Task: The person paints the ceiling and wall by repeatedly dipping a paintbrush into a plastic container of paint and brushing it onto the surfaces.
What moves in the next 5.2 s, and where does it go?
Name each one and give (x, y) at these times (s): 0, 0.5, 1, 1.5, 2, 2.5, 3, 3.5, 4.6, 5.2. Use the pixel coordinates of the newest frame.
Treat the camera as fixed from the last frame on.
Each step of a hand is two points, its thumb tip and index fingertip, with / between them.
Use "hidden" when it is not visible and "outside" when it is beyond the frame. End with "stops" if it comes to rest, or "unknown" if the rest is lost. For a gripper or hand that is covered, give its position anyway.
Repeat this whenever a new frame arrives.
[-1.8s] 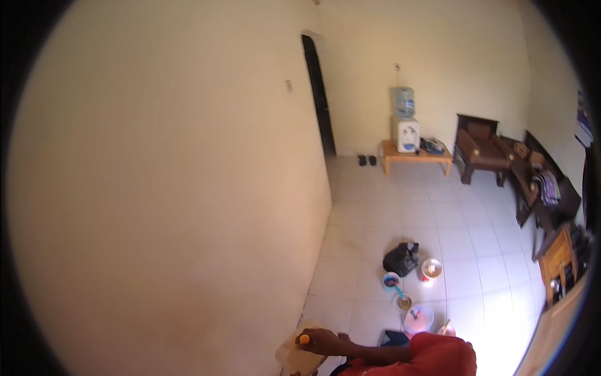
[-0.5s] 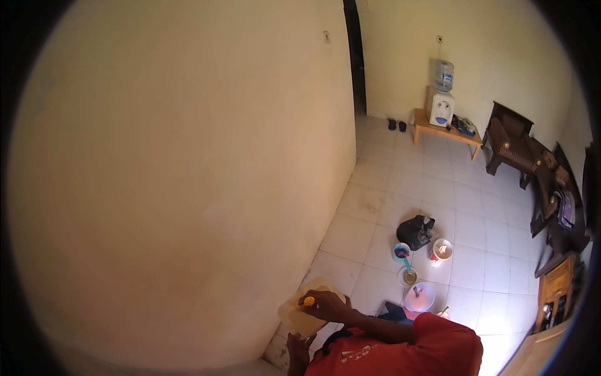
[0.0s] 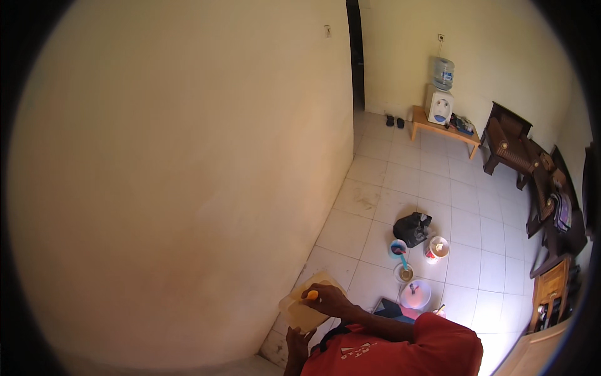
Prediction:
yellow-handled paintbrush: (311, 296) (301, 300) (297, 308) (294, 312) (288, 313) (282, 317) (278, 322) (275, 325) (252, 312) (197, 293)
clear plastic paint container: (311, 304) (304, 304) (302, 306) (300, 309) (292, 309) (286, 311) (281, 314) (278, 317) (259, 315) (232, 326)
left hand: (297, 329)/(298, 319) (292, 329)/(292, 321) (291, 333)/(290, 324) (292, 335)/(290, 327) (287, 334)/(287, 327) (281, 336)/(281, 329) (279, 340)/(278, 333) (279, 341)/(277, 336) (265, 339)/(263, 335) (244, 355)/(244, 348)
right hand: (303, 302)/(305, 297) (295, 306)/(296, 300) (291, 315)/(291, 308) (289, 320)/(288, 313) (283, 321)/(282, 313) (283, 324)/(278, 318) (283, 327)/(276, 323) (278, 331)/(271, 327) (257, 319)/(251, 316) (195, 288)/(193, 287)

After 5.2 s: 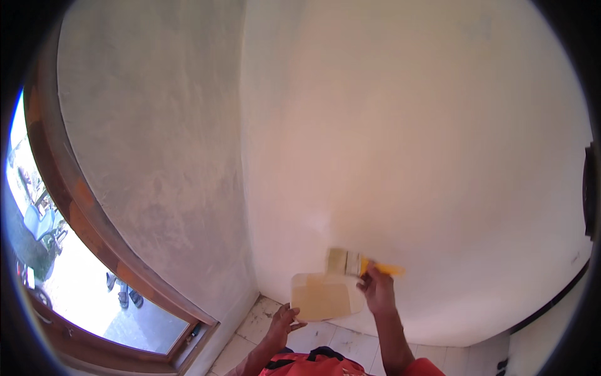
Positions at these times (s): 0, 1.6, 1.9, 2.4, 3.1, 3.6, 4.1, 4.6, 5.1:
yellow-handled paintbrush: (364, 266) (359, 15) (307, 94) (278, 115) outside (267, 79) (322, 188) (363, 185) (292, 313)
clear plastic paint container: (325, 296) (294, 301) (295, 302) (296, 303) (300, 312) (293, 318) (298, 318) (303, 315) (291, 309)
left hand: (295, 310)/(298, 306) (267, 312)/(271, 308) (268, 312)/(272, 309) (271, 313)/(275, 309) (273, 325)/(272, 314) (266, 331)/(267, 325) (268, 328)/(273, 322) (272, 325)/(278, 320) (266, 321)/(271, 315)
right hand: (371, 264)/(369, 261) (365, 31)/(351, 18) (312, 100)/(301, 88) (289, 108)/(282, 102) outside (278, 81)/(279, 73) (337, 173)/(327, 165) (371, 191)/(359, 180) (290, 317)/(291, 307)

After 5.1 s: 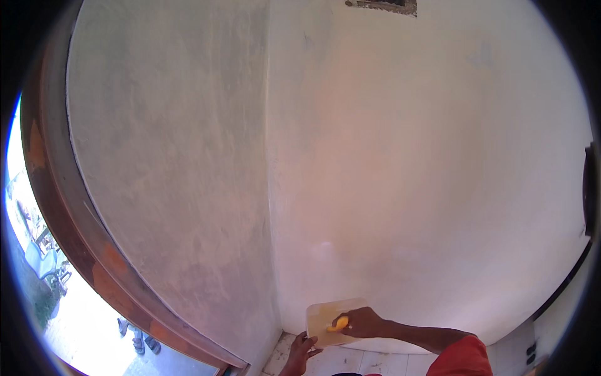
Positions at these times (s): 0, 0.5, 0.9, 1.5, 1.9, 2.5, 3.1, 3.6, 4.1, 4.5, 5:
yellow-handled paintbrush: (338, 325) (360, 293) (484, 117) (453, 101) (477, 64) (373, 48) (284, 52) (318, 35) (415, 29) (290, 23) (381, 26)
clear plastic paint container: (334, 322) (328, 311) (325, 315) (324, 319) (324, 322) (326, 323) (327, 326) (328, 321) (323, 317) (321, 318) (315, 313)
left hand: (313, 338)/(314, 332) (301, 326)/(300, 322) (294, 329)/(299, 329) (293, 332)/(298, 332) (291, 335)/(298, 333) (297, 336)/(297, 332) (298, 342)/(295, 340) (302, 336)/(299, 332) (295, 328)/(295, 327) (297, 332)/(297, 328) (297, 333)/(293, 326)
right hand: (338, 329)/(335, 320) (364, 290)/(362, 288) (486, 124)/(483, 116) (453, 97)/(452, 86) (484, 73)/(480, 62) (378, 54)/(371, 40) (295, 51)/(280, 48) (330, 39)/(319, 32) (403, 30)/(412, 26) (304, 31)/(303, 23) (374, 35)/(375, 27)

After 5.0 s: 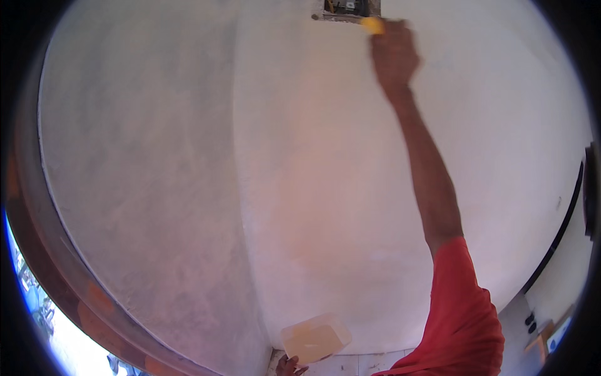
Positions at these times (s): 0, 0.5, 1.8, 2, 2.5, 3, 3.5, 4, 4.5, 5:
yellow-handled paintbrush: (377, 26) (420, 49) (277, 144) (293, 118) (319, 175) (284, 188) (366, 156) (337, 282) (350, 308) (407, 177)
clear plastic paint container: (316, 338) (307, 343) (310, 338) (313, 331) (312, 335) (320, 335) (319, 333) (328, 325) (340, 317) (340, 295)
left hand: (301, 362)/(294, 355) (284, 363)/(287, 358) (289, 355)/(290, 351) (292, 351)/(292, 348) (290, 353)/(291, 348) (297, 353)/(300, 349) (296, 351)/(299, 348) (304, 341)/(308, 338) (320, 333)/(320, 331) (315, 316)/(318, 314)
right hand: (369, 36)/(371, 27) (410, 57)/(409, 48) (288, 143)/(274, 139) (295, 128)/(295, 118) (322, 171)/(318, 163) (299, 176)/(298, 173) (375, 158)/(365, 152) (342, 289)/(339, 282) (352, 316)/(348, 309) (406, 181)/(405, 174)

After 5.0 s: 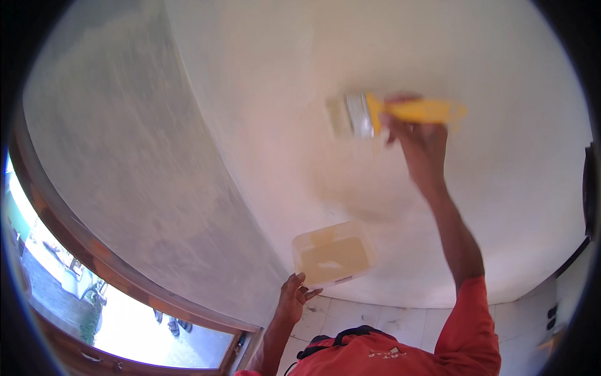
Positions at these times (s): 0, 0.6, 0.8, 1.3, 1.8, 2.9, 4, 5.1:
yellow-handled paintbrush: (387, 113) (366, 9) (331, 28) outside hidden outside (362, 127) (306, 139)
clear plastic paint container: (333, 254) (325, 269) (324, 272) (326, 278) (333, 284) (336, 287) (356, 251) (341, 253)
left hand: (300, 276)/(310, 271) (296, 290)/(303, 285) (295, 291)/(303, 286) (294, 298)/(304, 294) (303, 303)/(312, 297) (302, 305)/(307, 298) (330, 268)/(334, 265) (316, 271)/(320, 268)
right hand: (384, 119)/(387, 108) (377, 19)/(375, 8) (344, 29)/(330, 19) outside outside outside (370, 119)/(360, 113) (313, 128)/(305, 125)

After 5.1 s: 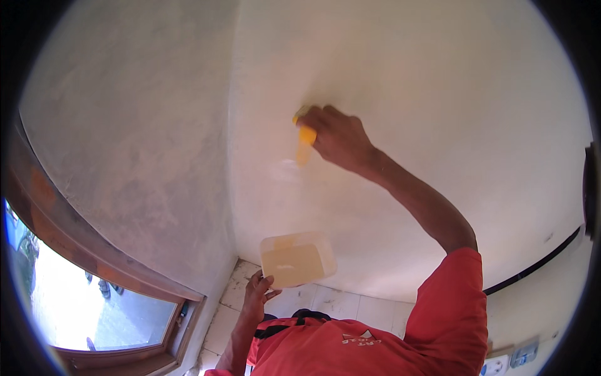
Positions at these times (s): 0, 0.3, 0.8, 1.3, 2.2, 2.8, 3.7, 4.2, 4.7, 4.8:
yellow-handled paintbrush: (304, 132) (362, 34) (285, 256) (314, 266) (346, 178) (330, 177) (299, 222) (322, 182) (388, 179) (357, 211)
clear plastic paint container: (298, 259) (292, 259) (284, 259) (303, 264) (299, 240) (280, 257) (258, 266) (264, 266) stops
left hand: (270, 277)/(271, 270) (265, 278)/(265, 270) (261, 276)/(261, 267) (283, 283)/(281, 274) (271, 258)/(271, 252) (253, 274)/(253, 267) (232, 284)/(234, 277) (236, 283)/(241, 277) stops
right hand: (317, 121)/(310, 115) (364, 39)/(356, 29) (285, 261)/(283, 254) (313, 274)/(311, 267) (341, 181)/(344, 173) (330, 178)/(326, 170) (302, 226)/(294, 220) (323, 188)/(314, 180) (379, 192)/(377, 184) (354, 217)/(353, 210)

